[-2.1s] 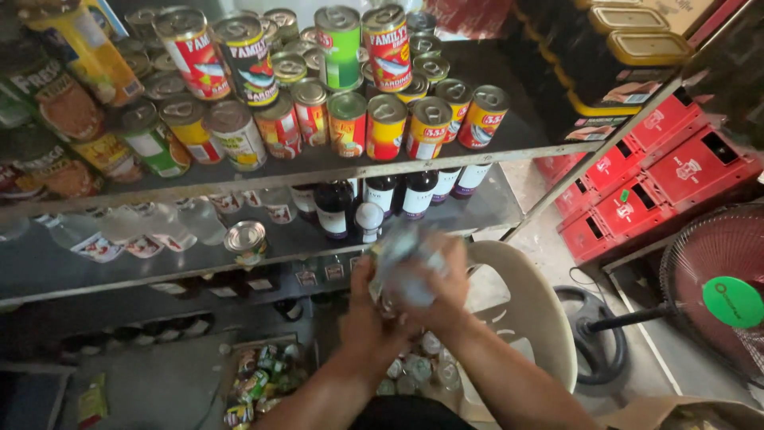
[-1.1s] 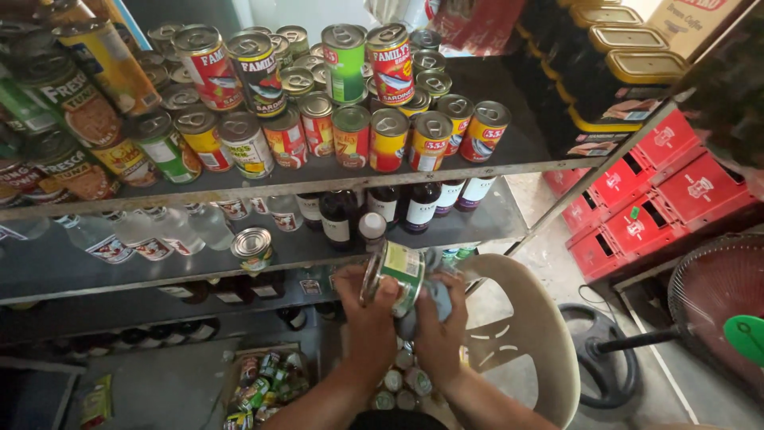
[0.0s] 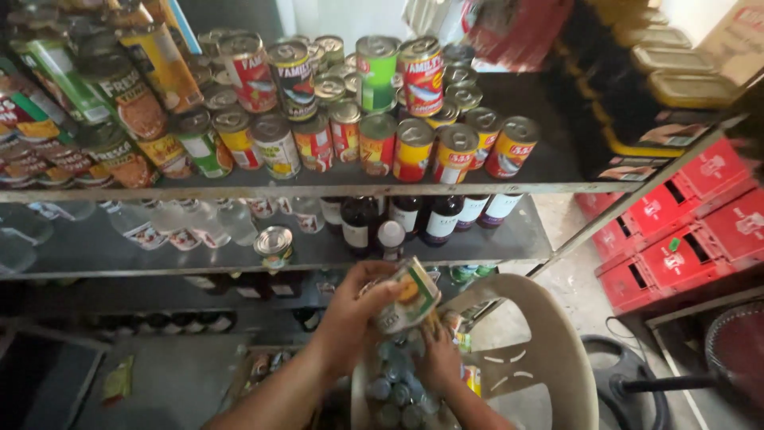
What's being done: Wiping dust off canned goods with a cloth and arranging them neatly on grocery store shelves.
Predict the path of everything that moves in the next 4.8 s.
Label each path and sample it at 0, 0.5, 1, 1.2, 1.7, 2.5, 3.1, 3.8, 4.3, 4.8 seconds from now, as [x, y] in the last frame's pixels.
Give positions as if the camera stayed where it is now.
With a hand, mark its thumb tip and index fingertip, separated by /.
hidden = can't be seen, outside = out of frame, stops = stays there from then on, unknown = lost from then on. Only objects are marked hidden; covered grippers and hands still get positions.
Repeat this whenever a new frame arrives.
green pineapple slices can: [403, 296] [559, 192] outside outside outside outside outside outside hidden hidden
left hand: [386, 278]/[392, 269] [593, 222]/[552, 151] outside outside outside outside outside outside outside [299, 253]/[288, 242]
right hand: [413, 362]/[423, 327] [528, 258]/[646, 143] outside outside outside outside outside outside outside [313, 261]/[307, 242]

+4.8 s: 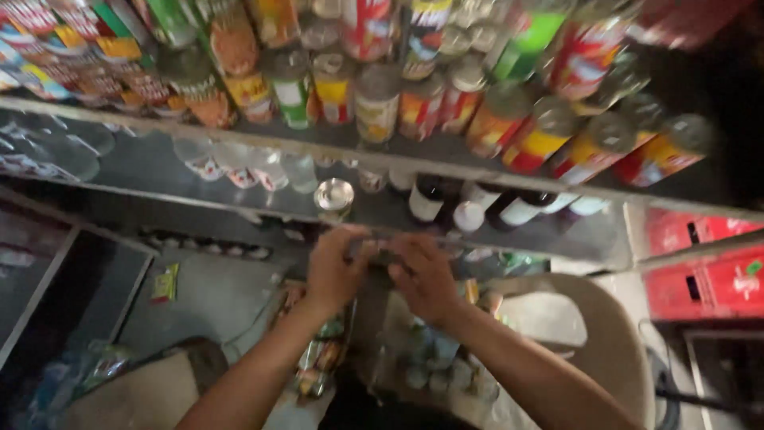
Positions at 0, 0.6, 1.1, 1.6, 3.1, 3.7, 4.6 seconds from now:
blue-grey cloth: hidden [401, 332] [430, 340] [454, 320] [538, 368] [591, 372] [644, 386]
green pineapple slices can: [334, 201] [338, 208] [364, 256] [412, 315] hidden [537, 336] [623, 384]
left hand: [371, 246]/[361, 232] [361, 222]/[316, 197] [385, 273]/[345, 242] [423, 334]/[399, 294] [539, 394]/[543, 336] [558, 364]/[528, 310] [616, 391]/[603, 336]
right hand: [394, 272]/[389, 246] [420, 321]/[440, 298] [424, 368]/[441, 330] [456, 333]/[462, 303] [533, 384]/[532, 353] [583, 370]/[584, 319] [625, 356]/[601, 303]

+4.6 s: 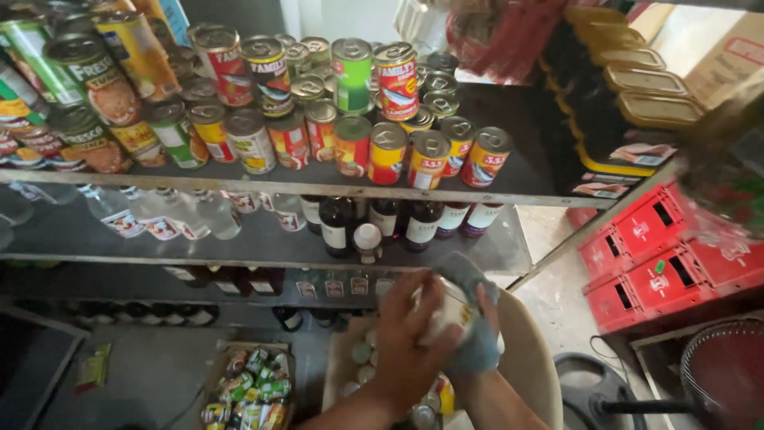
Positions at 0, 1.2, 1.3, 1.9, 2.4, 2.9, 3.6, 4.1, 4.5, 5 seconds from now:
blue-grey cloth: [475, 317] [401, 381] [402, 381] [409, 387] stops
green pineapple slices can: [444, 311] [391, 307] [385, 303] [437, 261] [520, 206] outside outside outside outside outside
left hand: [449, 321]/[430, 279] [397, 325]/[371, 250] [416, 348]/[359, 238] [419, 254]/[408, 186] [471, 276]/[509, 109] outside outside outside outside outside
right hand: [459, 297]/[450, 266] [409, 398]/[407, 368] [404, 395]/[411, 359] [417, 304]/[486, 226] [648, 247]/[592, 123] outside outside outside outside outside

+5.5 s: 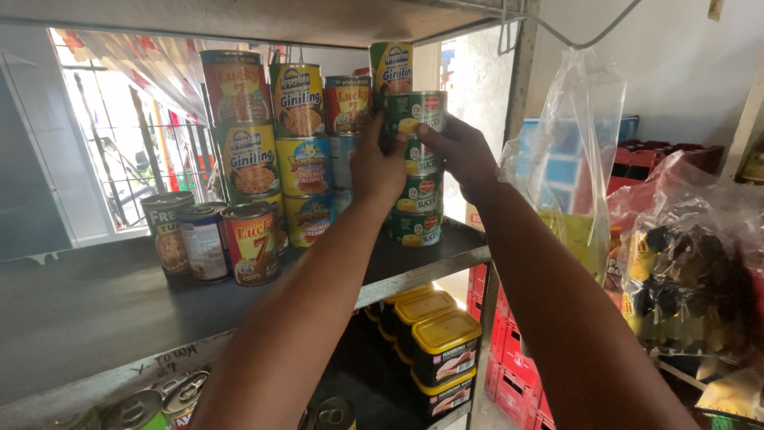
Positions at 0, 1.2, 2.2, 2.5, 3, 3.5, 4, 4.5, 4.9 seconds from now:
left hand: [403, 133]/[385, 112] [366, 378]/[354, 354] outside outside outside outside outside outside outside
right hand: [422, 130]/[419, 125] [372, 384]/[371, 363] outside outside outside outside outside outside outside

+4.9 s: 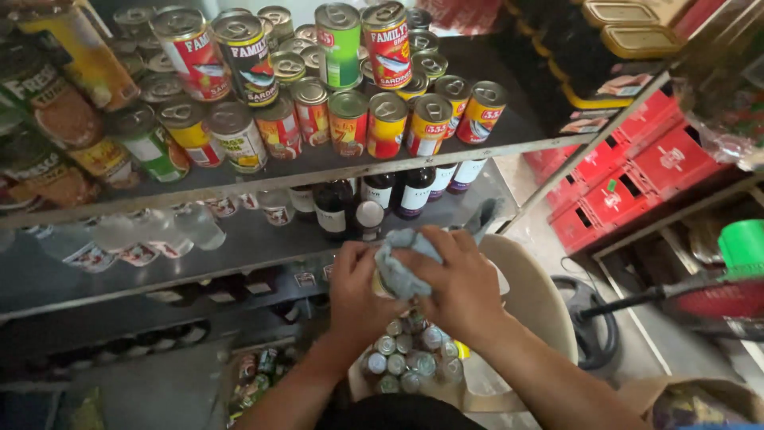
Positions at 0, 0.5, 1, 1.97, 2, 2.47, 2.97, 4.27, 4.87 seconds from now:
blue-grey cloth: [408, 263] [381, 255] [382, 295] [462, 262] [461, 263] [424, 289] hidden hidden hidden
white Century tuna can: [384, 279] [351, 278] [351, 284] [435, 252] [434, 259] [392, 295] [450, 251] outside outside
left hand: [409, 294]/[388, 248] [374, 294]/[362, 252] [378, 307]/[371, 253] [442, 266]/[414, 232] [442, 273]/[418, 239] [372, 272]/[382, 281] [460, 271]/[467, 215] outside outside
right hand: [419, 293]/[395, 254] [367, 290]/[369, 249] [393, 330]/[365, 288] [480, 240]/[434, 238] [483, 241]/[439, 237] [419, 296]/[427, 279] [434, 273]/[436, 259] outside outside

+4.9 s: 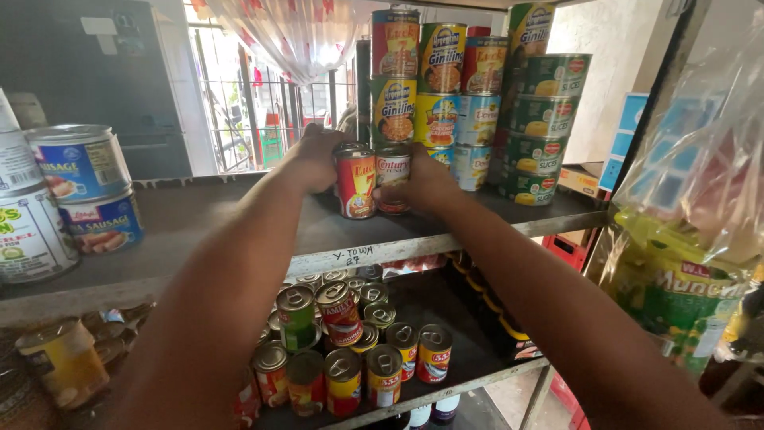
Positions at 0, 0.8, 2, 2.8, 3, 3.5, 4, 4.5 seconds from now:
white Century tuna can: [393, 180] [389, 179] [386, 178] [382, 181] [373, 183] [327, 186] [320, 172] hidden
red Lucky 7 can: [356, 183] [356, 183] [309, 177] [309, 166] [308, 161] [307, 148] hidden hidden
green Fresca tuna can: [330, 160] [337, 142] [337, 142] [337, 142] [337, 142] [337, 142] hidden hidden
left hand: [330, 176]/[348, 135] [333, 175]/[330, 165] [327, 190]/[287, 157] [294, 138]/[284, 123] [338, 181]/[328, 152] [331, 200]/[307, 190] [325, 189]/[308, 189] outside
right hand: [377, 198]/[404, 149] [385, 198]/[416, 145] [384, 201]/[405, 185] [377, 200]/[399, 145] [380, 195]/[387, 151] [354, 215]/[348, 193] [357, 208]/[343, 195] [450, 398]/[449, 396]

